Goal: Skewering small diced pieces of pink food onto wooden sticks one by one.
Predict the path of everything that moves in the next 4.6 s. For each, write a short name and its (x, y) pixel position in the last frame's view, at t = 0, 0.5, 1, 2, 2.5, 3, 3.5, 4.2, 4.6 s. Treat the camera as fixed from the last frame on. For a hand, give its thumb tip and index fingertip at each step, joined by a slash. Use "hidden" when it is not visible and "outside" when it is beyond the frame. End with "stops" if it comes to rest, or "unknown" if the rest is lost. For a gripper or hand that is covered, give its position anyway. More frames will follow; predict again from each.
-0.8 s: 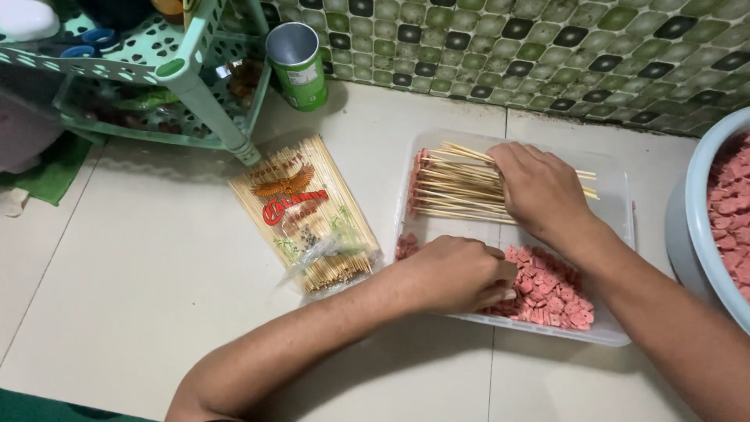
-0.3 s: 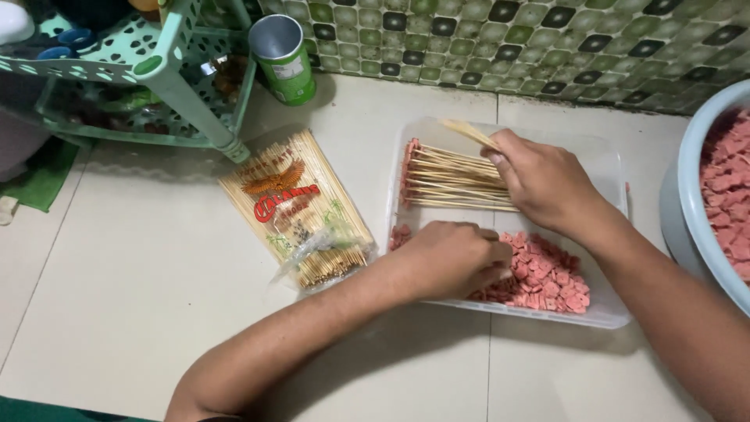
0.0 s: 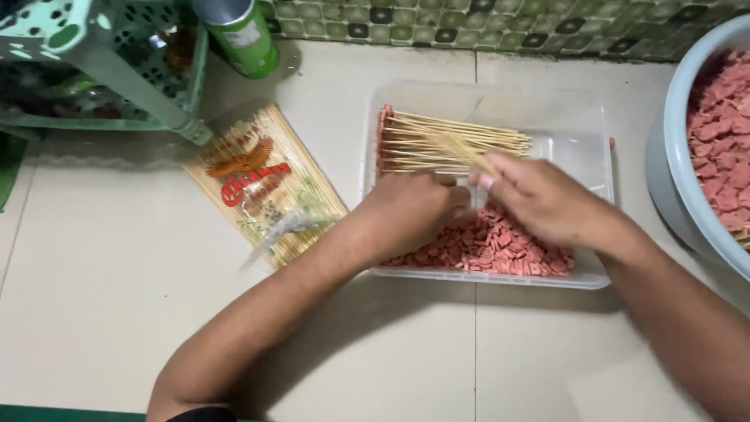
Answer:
small bunch of bare wooden skewers: (483, 164) (482, 203) (484, 199) (514, 161) (529, 160) (528, 162) (526, 163) (524, 163) (522, 168)
small diced pink food piece: hidden hidden hidden (471, 209) (454, 114) (452, 118) (458, 125) (463, 128) hidden
left hand: (449, 219)/(453, 215) (425, 223)/(444, 231) (430, 245)/(443, 251) (476, 217)/(470, 210) (451, 126)/(457, 109) (450, 130)/(449, 119) (458, 141)/(451, 123) (460, 148)/(454, 134) (453, 136)/(454, 130)
right hand: (488, 183)/(485, 203) (486, 218)/(503, 234) (492, 216)/(515, 225) (510, 176)/(491, 177) (516, 176)/(517, 160) (512, 178)/(509, 170) (511, 177)/(506, 169) (510, 179)/(506, 173) (508, 180)/(506, 177)

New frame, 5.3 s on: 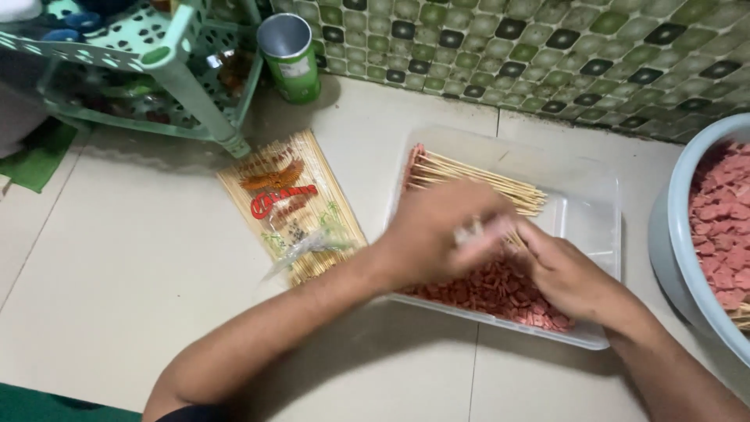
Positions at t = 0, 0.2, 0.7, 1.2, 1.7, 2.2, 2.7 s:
small bunch of bare wooden skewers: (514, 238) (510, 220) (483, 154) (504, 160) (506, 258) (514, 232) (523, 228)
left hand: (510, 223)/(516, 224) (513, 321)/(497, 309) (500, 318)/(489, 310) (500, 317)/(484, 311) (496, 305)/(480, 305) (460, 265)/(446, 273) (446, 267)/(454, 270)
right hand: (524, 257)/(488, 217) (508, 236)/(505, 247) (479, 158)/(478, 161) (495, 160)/(491, 159) (509, 269)/(499, 278) (513, 247)/(500, 254) (525, 241)/(505, 233)

